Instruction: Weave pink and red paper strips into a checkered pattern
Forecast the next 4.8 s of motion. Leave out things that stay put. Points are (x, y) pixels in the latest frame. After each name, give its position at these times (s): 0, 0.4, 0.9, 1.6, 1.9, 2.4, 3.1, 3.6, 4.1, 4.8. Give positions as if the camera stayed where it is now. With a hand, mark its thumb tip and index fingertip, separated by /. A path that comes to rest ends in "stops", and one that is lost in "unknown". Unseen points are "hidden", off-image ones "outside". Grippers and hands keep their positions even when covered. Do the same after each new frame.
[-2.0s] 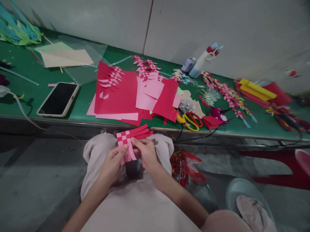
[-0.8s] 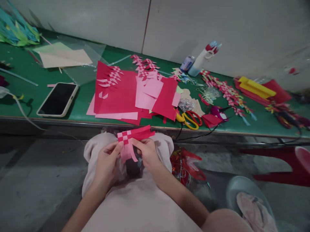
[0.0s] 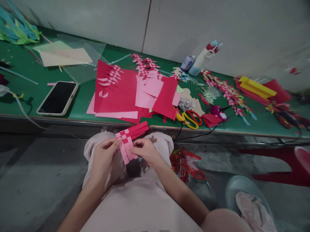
pink and red woven paper strips: (128, 140) (129, 142) (131, 142) (131, 143) (129, 141) (128, 142) (127, 142) (128, 144) (128, 146) (130, 146)
right hand: (127, 149)/(131, 151) (130, 152)/(128, 151) (129, 141)/(130, 138) (131, 143)/(129, 142) (131, 146)/(132, 146) (129, 149)/(130, 148) (131, 148)/(129, 143) (131, 145)/(129, 142) stops

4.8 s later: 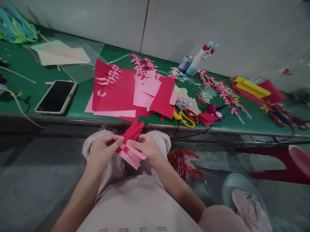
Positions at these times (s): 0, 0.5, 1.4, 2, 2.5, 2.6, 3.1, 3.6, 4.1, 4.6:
left hand: (123, 139)/(123, 139) (127, 142)/(125, 143) (127, 142)/(125, 145) (132, 144)/(132, 143) (134, 144)/(130, 142) (134, 144)/(130, 142) (133, 144)/(134, 145) (133, 145)/(132, 146) (127, 142)/(126, 142) (125, 140)/(123, 140)
right hand: (127, 142)/(127, 141) (129, 139)/(129, 139) (129, 139)/(130, 139) (133, 131)/(135, 133) (130, 134)/(133, 138) (130, 134)/(133, 138) (130, 132)/(133, 137) (128, 138)/(130, 140) (128, 139)/(128, 140) (128, 140)/(127, 138)

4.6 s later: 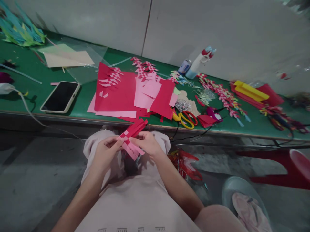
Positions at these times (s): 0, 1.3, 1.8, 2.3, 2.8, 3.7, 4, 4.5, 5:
pink and red woven paper strips: (129, 139) (120, 106) (122, 110) stops
left hand: (125, 139)/(124, 139) (117, 105)/(114, 110) (117, 121)/(120, 114) (118, 123)/(123, 114) (118, 124)/(124, 114) (118, 125)/(123, 113) (117, 126)/(122, 113) (118, 126)/(123, 113) (117, 126)/(122, 116)
right hand: (128, 139)/(127, 137) (126, 110)/(131, 111) (129, 109)/(132, 107) (133, 115)/(134, 113) (133, 115)/(135, 114) (130, 114)/(132, 116) stops

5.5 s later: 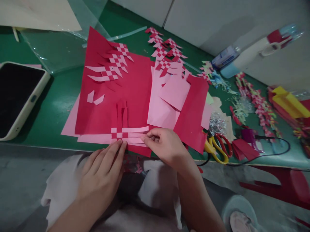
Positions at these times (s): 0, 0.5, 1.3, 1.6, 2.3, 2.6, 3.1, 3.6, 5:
left hand: (120, 160)/(126, 144) (124, 159)/(129, 143) (127, 159)/(132, 143) (125, 160)/(132, 144) (124, 160)/(132, 144) (124, 160)/(131, 144) (126, 160)/(129, 150) (123, 160)/(129, 148) (121, 161)/(124, 143)
right hand: (143, 137)/(145, 144) (146, 138)/(148, 143) (144, 147)/(138, 142) (140, 139)/(135, 137) (136, 137)/(130, 131) (132, 137)/(126, 132) (124, 135)/(117, 132) (126, 135)/(116, 130) (136, 144)/(126, 136)

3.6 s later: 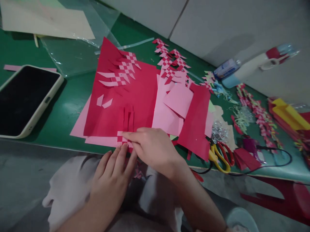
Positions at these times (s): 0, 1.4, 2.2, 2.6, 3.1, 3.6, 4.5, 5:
pink and red woven paper strips: (125, 134) (129, 136) (128, 136) (128, 136) (128, 136) (128, 136) (131, 134) (131, 135)
left hand: (127, 163)/(134, 151) (125, 164)/(130, 146) (123, 162)/(127, 143) (123, 162)/(127, 143) (122, 163)/(127, 148) (121, 163)/(127, 148) (126, 146)/(129, 129) (125, 130)/(129, 114)
right hand: (132, 139)/(122, 133) (141, 148)/(131, 140) (141, 153)/(131, 143) (140, 154)/(131, 142) (140, 154)/(131, 141) (138, 154)/(130, 140) (141, 153)/(133, 143) (143, 153)/(134, 146)

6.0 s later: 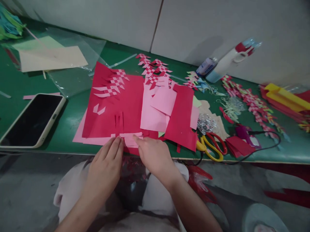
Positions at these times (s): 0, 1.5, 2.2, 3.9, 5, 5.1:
yellow hot glue gun: (201, 146) (201, 146) (201, 146) (261, 118) (200, 157) (197, 155)
left hand: (117, 157)/(123, 141) (112, 159)/(123, 145) (123, 154)/(123, 146) (129, 154)/(126, 155) (138, 150)/(123, 148) (139, 149)/(123, 148)
right hand: (141, 144)/(134, 135) (140, 149)/(139, 142) (175, 149)/(170, 152) (258, 122)/(255, 130) (209, 167)/(193, 170) (205, 165)/(195, 173)

